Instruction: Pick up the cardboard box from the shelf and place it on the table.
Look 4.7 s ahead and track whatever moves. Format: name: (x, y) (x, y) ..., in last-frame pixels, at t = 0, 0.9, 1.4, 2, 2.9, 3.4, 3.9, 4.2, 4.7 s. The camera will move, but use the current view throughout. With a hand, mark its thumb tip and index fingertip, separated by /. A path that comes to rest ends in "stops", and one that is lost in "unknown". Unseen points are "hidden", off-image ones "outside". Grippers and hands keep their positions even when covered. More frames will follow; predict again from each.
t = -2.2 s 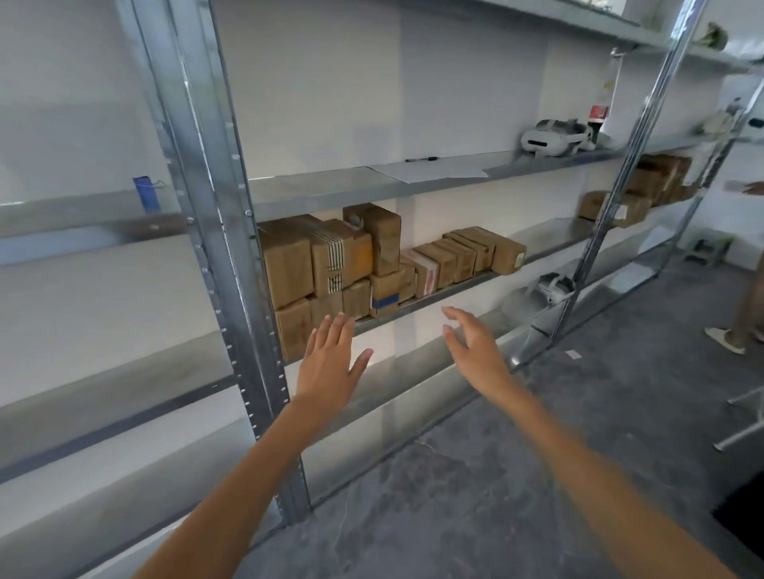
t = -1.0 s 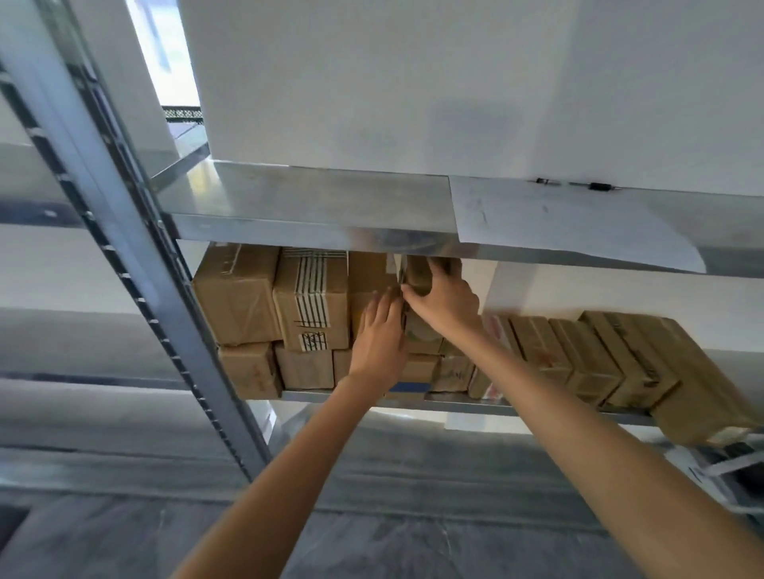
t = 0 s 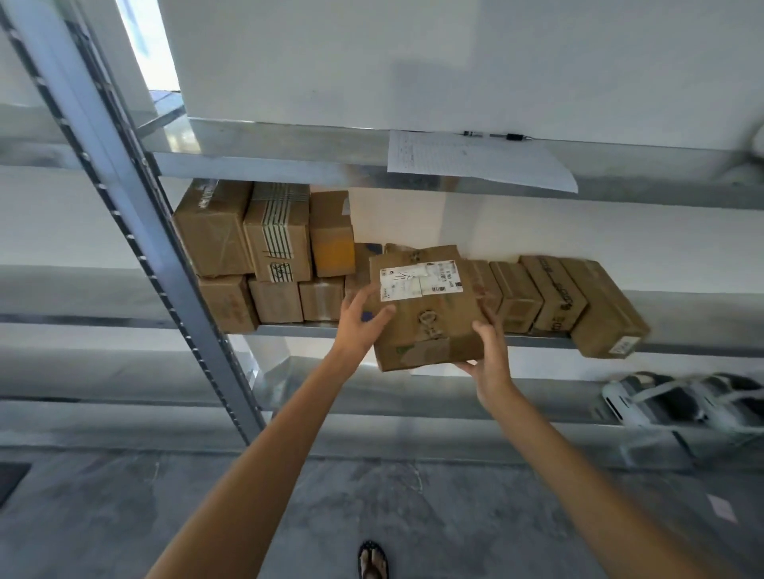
cardboard box with torn white label and round emblem: (425, 307) (284, 364) outside outside outside outside outside outside outside
left hand: (394, 306)/(385, 285) (240, 381)/(232, 341) outside outside outside unknown
right hand: (470, 322)/(480, 307) (316, 344)/(297, 306) outside outside outside outside outside outside outside

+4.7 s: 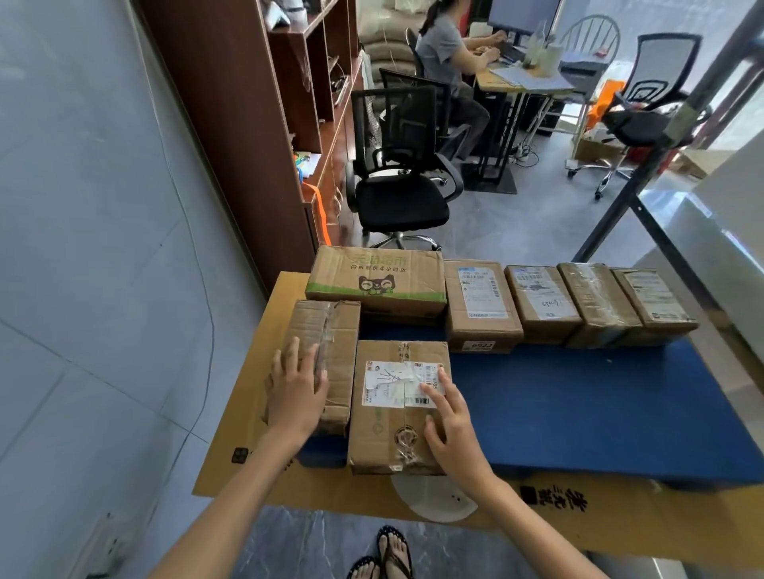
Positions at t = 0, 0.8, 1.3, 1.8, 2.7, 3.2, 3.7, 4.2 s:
cardboard box with torn white label and round emblem: (401, 404) (403, 372) (402, 368) (394, 345) stops
left hand: (322, 370)/(312, 343) (323, 371)/(313, 344) (316, 362)/(309, 336) (450, 374)/(460, 344) unknown
right hand: (424, 419)/(420, 386) (426, 381)/(424, 354) (431, 372)/(432, 350) (539, 443)/(557, 412) unknown

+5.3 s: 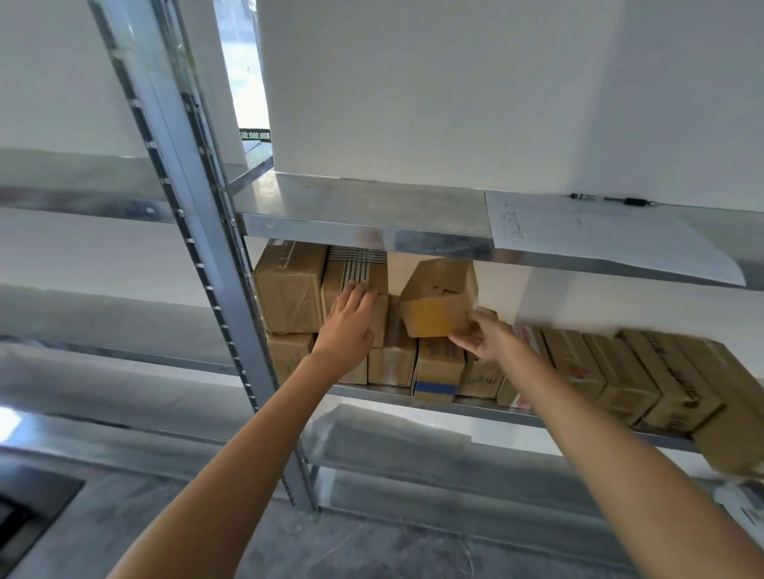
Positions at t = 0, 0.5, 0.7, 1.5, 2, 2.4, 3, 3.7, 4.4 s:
cardboard box with orange tape: (438, 297) (444, 309) (464, 332) (393, 435) (151, 459) outside outside outside outside
cardboard box with striped tape: (356, 284) (375, 292) (374, 297) stops
left hand: (367, 323)/(373, 284) (385, 317)/(386, 284) (422, 334)/(425, 307) (369, 447)/(362, 402) (108, 479)/(103, 430) outside outside outside outside
right hand: (462, 312)/(464, 318) (471, 315)/(480, 323) (496, 349)/(499, 356) (418, 425)/(438, 376) (184, 445)/(186, 385) outside outside outside outside

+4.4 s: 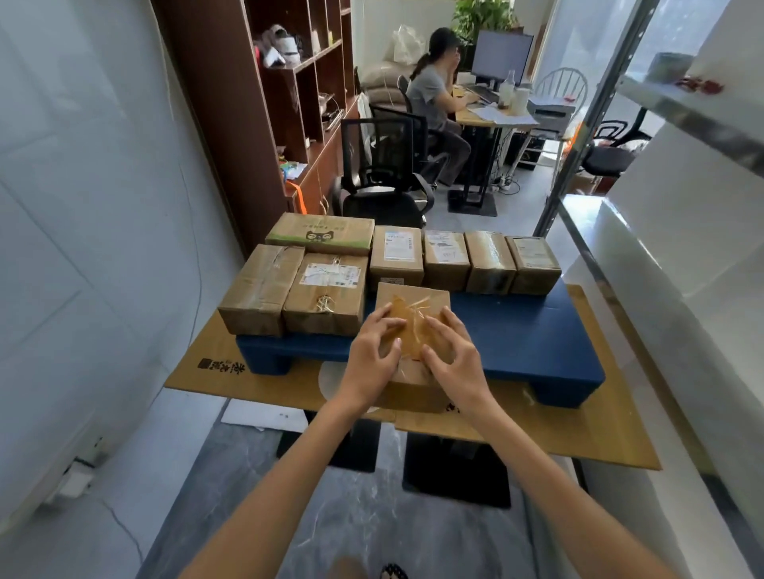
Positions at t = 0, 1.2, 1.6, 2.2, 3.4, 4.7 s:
cardboard box with orange tape: (411, 340) (390, 307) stops
left hand: (402, 338)/(406, 321) (360, 275)/(365, 263) (486, 293)/(499, 281) unknown
right hand: (417, 345)/(425, 315) (400, 297)/(401, 276) (527, 337)/(534, 320) unknown

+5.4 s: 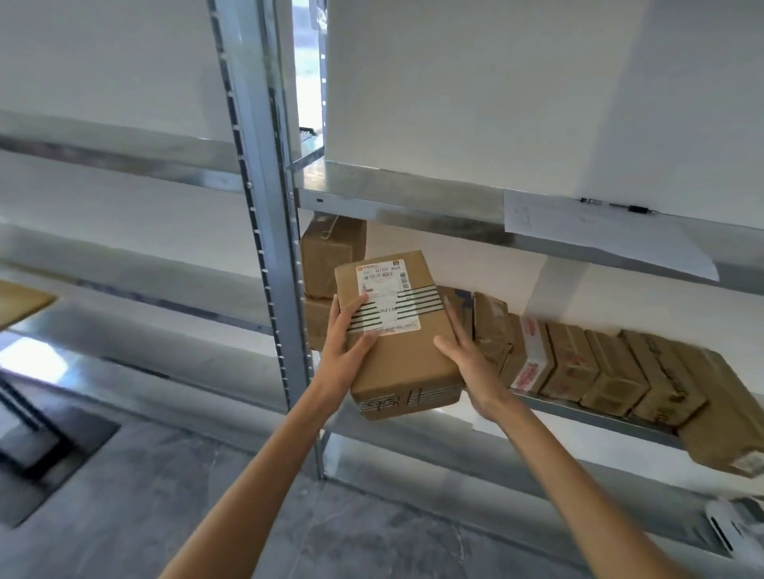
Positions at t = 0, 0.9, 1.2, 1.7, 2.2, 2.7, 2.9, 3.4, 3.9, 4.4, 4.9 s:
cardboard box with striped tape: (398, 333) outside outside outside outside outside outside outside outside outside outside
left hand: (382, 327)/(370, 293) outside outside outside outside outside outside outside outside outside outside
right hand: (428, 332)/(436, 295) outside outside outside outside outside outside outside outside outside outside

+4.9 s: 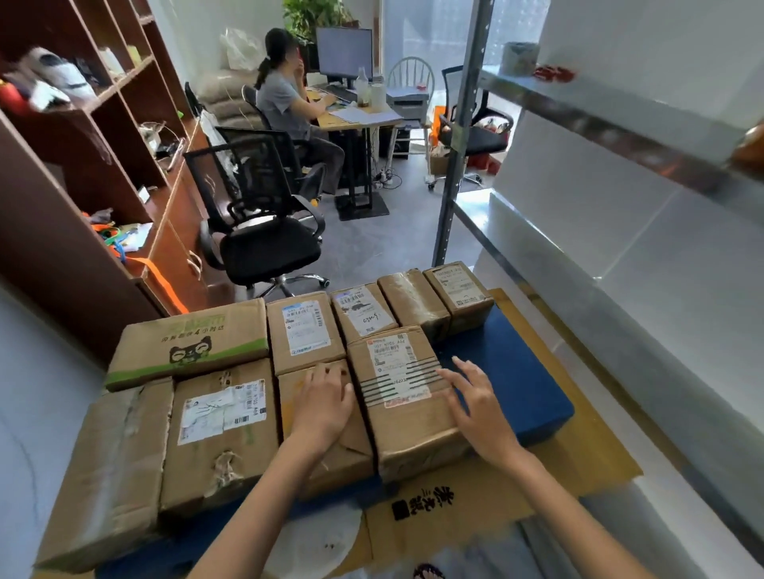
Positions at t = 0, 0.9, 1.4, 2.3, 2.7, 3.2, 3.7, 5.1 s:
left hand: (349, 379)/(342, 365) outside unknown

